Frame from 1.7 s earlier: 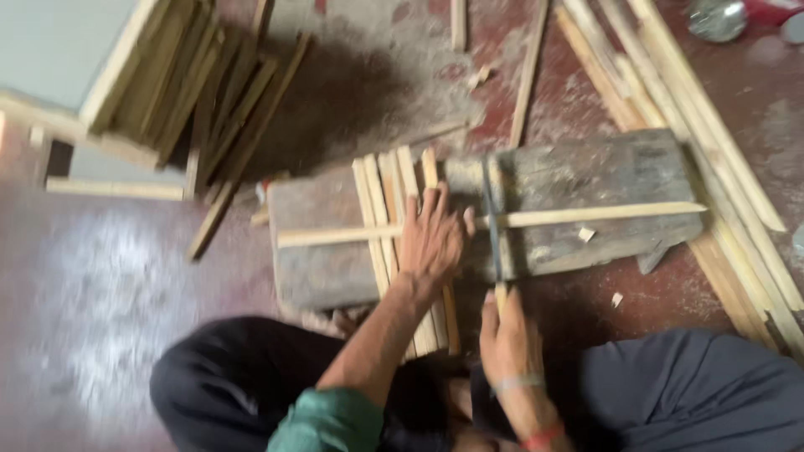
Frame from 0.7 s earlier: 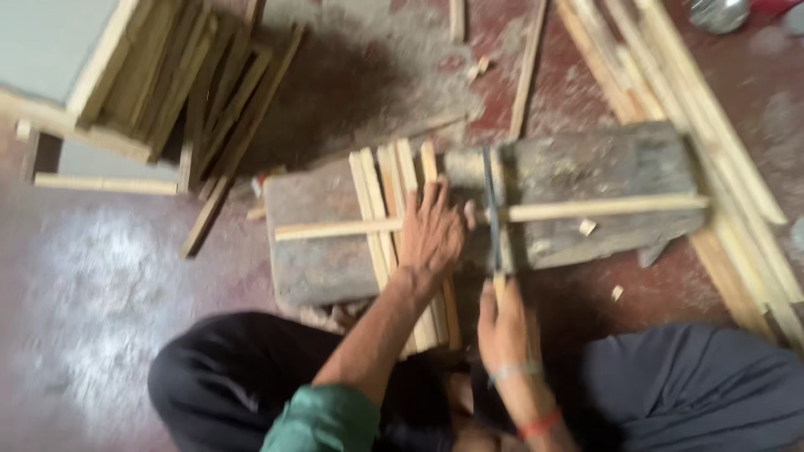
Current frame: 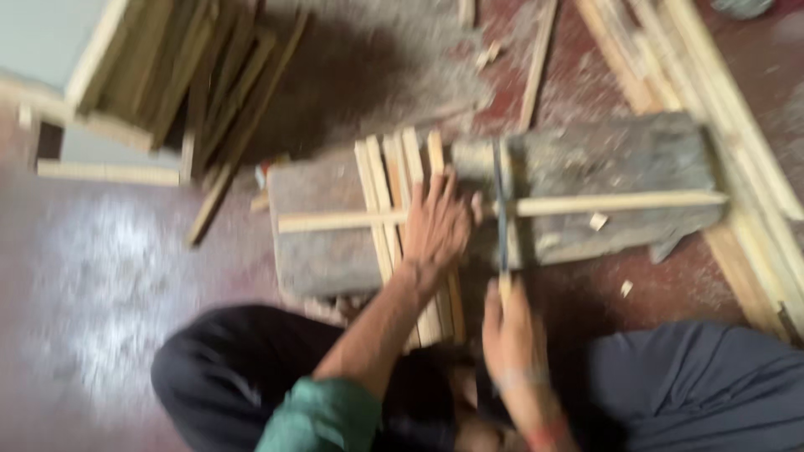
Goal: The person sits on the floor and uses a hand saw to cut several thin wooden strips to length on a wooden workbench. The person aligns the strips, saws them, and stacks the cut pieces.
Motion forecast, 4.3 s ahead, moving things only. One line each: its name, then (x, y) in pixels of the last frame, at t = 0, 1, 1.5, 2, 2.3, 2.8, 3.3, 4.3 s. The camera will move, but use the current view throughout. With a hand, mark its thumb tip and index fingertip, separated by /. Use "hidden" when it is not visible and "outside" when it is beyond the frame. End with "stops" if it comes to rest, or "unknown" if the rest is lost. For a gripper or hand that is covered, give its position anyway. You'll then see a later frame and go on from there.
hand saw with wooden handle: (504, 257) (505, 282) (502, 195) (505, 260) (501, 225) (509, 245) (503, 194) (508, 187)
left hand: (473, 195)/(463, 184) (479, 198)/(457, 200) (475, 197)/(459, 205) (482, 186)/(458, 202) (480, 189)/(466, 188) (477, 198)/(452, 216) (479, 197)/(460, 202) (483, 198)/(462, 210)
right hand: (490, 268)/(499, 250) (494, 280)/(504, 266) (494, 245)/(501, 239) (493, 275)/(502, 257) (493, 258)/(497, 244) (494, 269)/(497, 265) (494, 247)/(501, 246) (500, 253)/(502, 250)

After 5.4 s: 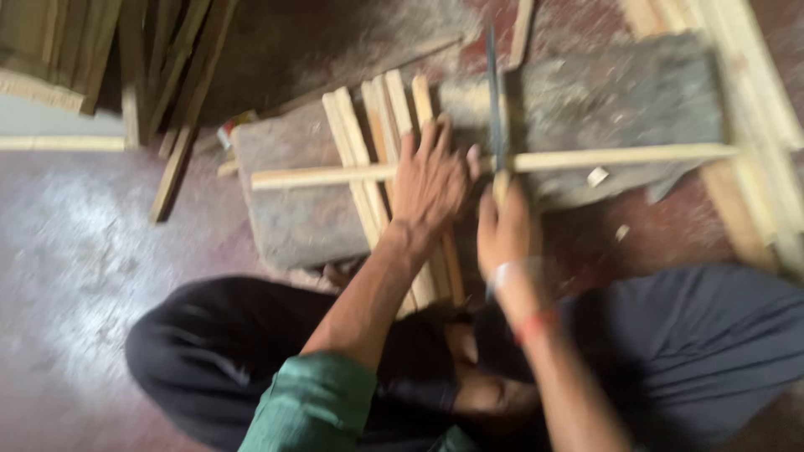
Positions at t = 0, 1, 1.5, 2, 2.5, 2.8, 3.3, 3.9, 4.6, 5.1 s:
hand saw with wooden handle: (499, 153) (501, 159) (501, 256) (511, 162) (499, 231) (500, 184) (503, 234) (490, 241) (502, 206) (502, 203)
long pale wooden strip with pointed end: (492, 163) (492, 167) (491, 187) (500, 161) (488, 171) (482, 165) (495, 181) (499, 184) (504, 175) (503, 179)
left hand: (482, 162)/(461, 165) (482, 161)/(449, 181) (487, 152)/(458, 160) (482, 153)/(452, 172) (474, 146)/(466, 135) (479, 157)/(455, 171) (476, 190)/(457, 168) (453, 196)/(464, 166) (453, 208)/(463, 171) (457, 210)/(465, 165)
right hand: (490, 214)/(496, 211) (493, 220)/(494, 217) (485, 256)/(492, 246) (496, 215)/(500, 216) (484, 251)/(495, 240) (487, 222)/(491, 218) (490, 261)/(496, 267) (497, 285)/(502, 268) (505, 251)/(501, 254) (506, 233)/(499, 237)

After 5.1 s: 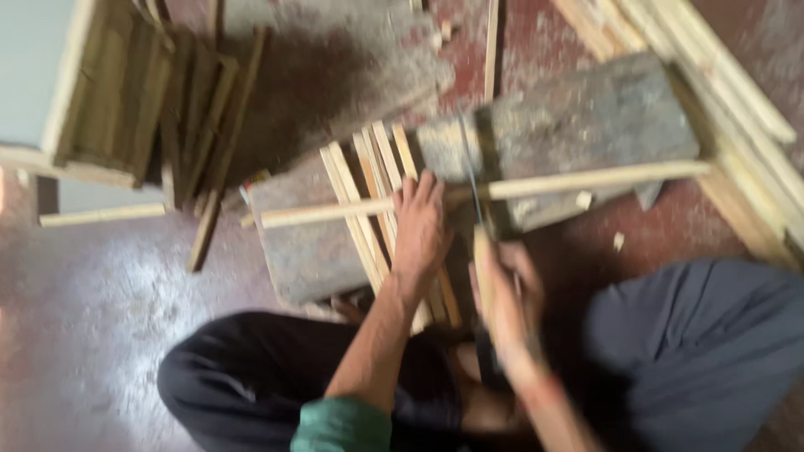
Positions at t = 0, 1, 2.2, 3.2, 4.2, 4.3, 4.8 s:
hand saw with wooden handle: (479, 216) (482, 224) (470, 182) (471, 183) (476, 229) (471, 182) (477, 194)
left hand: (446, 227)/(445, 185) (442, 220)/(443, 176) (442, 212)/(451, 190) (443, 213)/(448, 182) (445, 194)/(448, 174) (454, 215)/(459, 192) (447, 216)/(454, 191)
right hand: (485, 244)/(482, 248) (491, 241)/(487, 246) (485, 227)/(482, 227) (485, 226)/(484, 233) (482, 234)/(481, 233) (488, 238)/(489, 245) (490, 238)/(489, 239)

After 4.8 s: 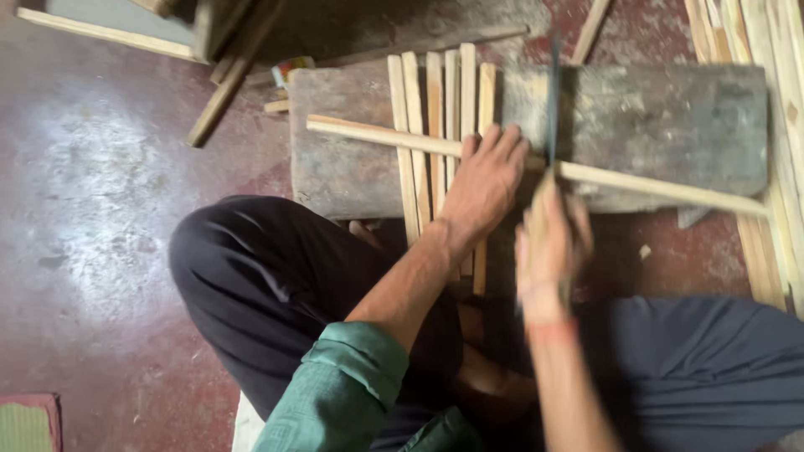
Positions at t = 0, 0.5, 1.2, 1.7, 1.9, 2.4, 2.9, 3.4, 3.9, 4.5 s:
hand saw with wooden handle: (551, 161) (553, 197) (553, 158) (557, 155) (551, 199) (541, 223) (549, 174) (552, 169) (541, 225) (551, 207)
left hand: (502, 177)/(519, 152) (500, 160)/(522, 132) (511, 175)/(525, 153) (502, 172)/(519, 156) (505, 157)/(518, 138) (510, 162)/(523, 134) (506, 188)/(520, 159) (500, 167)/(520, 144) (501, 153)/(515, 134) (492, 158)/(511, 137)
right hand: (551, 211)/(546, 213) (552, 216)/(545, 212) (553, 224)/(548, 223) (558, 205)/(552, 214) (555, 216)/(550, 214) (547, 240)/(539, 251) (548, 228)/(541, 235) (550, 223)/(542, 231) (544, 245)/(535, 254) (552, 221)/(542, 232)

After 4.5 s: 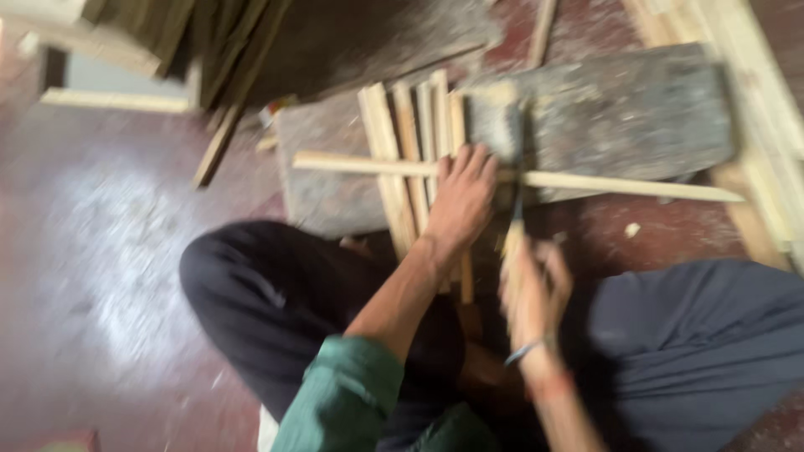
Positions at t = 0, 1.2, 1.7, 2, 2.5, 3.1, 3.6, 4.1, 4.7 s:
hand saw with wooden handle: (518, 213) (516, 221) (515, 176) (515, 205) (515, 169) (511, 166) (520, 209) (517, 202) (507, 180)
long pale wooden strip with pointed end: (515, 177) (515, 181) (519, 177) (515, 171) (514, 162) (518, 168) (522, 199) (513, 177) (506, 176)
left hand: (466, 178)/(481, 157) (458, 187)/(476, 154) (457, 199)/(470, 175) (445, 190)/(463, 166) (450, 191)/(465, 163) (452, 205)/(462, 175) (451, 213)/(475, 170) (459, 203)/(471, 158) (458, 198)/(464, 166)
right hand: (520, 226)/(514, 237) (519, 235)/(509, 242) (520, 216)/(508, 228) (516, 223)/(506, 237) (518, 196)/(509, 213) (517, 212)/(507, 224) (523, 210)/(513, 218) (525, 229)/(514, 235) (512, 218)/(505, 229)

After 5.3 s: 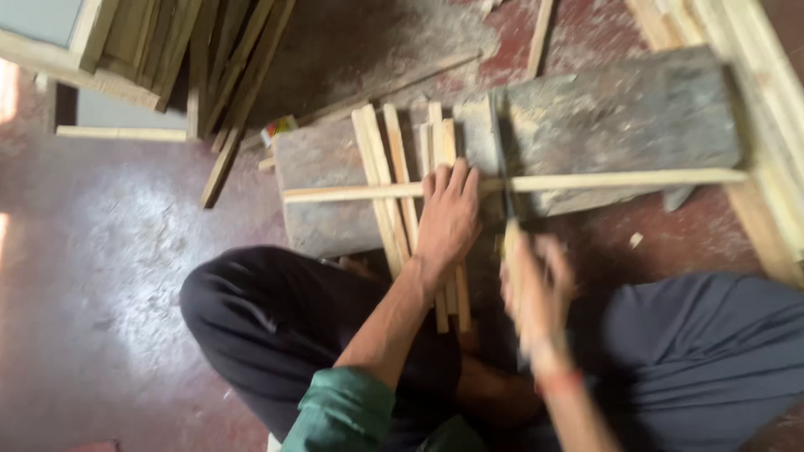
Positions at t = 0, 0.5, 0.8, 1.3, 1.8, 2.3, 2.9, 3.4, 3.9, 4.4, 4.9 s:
hand saw with wooden handle: (510, 211) (498, 219) (499, 206) (499, 226) (512, 279) (505, 257) (501, 254) (494, 243) (485, 232) (479, 192) (490, 214)
long pale wooden strip with pointed end: (509, 185) (504, 190) (509, 187) (502, 197) (504, 186) (500, 189) (488, 189) (492, 178) (486, 180) (495, 168) (481, 158)
bunch of short wooden strips: (416, 213) (416, 213) (416, 213) (416, 213) (416, 213) (416, 213) (429, 244) (423, 229) (416, 227) stops
left hand: (464, 216)/(471, 186) (459, 204)/(466, 178) (458, 216)/(465, 181) (456, 208)/(465, 174) (453, 216)/(462, 184) (445, 218)/(455, 180) (459, 210)/(448, 189) (427, 155)/(393, 118) (424, 152)/(390, 113) (427, 146)/(394, 108) (423, 150)/(393, 106)
right hand: (518, 244)/(514, 254) (510, 261)/(504, 267) (510, 245)/(507, 255) (507, 245)/(499, 253) (521, 312)/(513, 313) (514, 298)/(507, 302) (517, 286)/(512, 287) (510, 280)/(504, 278) (494, 249)/(486, 253) (497, 229)/(492, 237) (506, 229)/(500, 238)

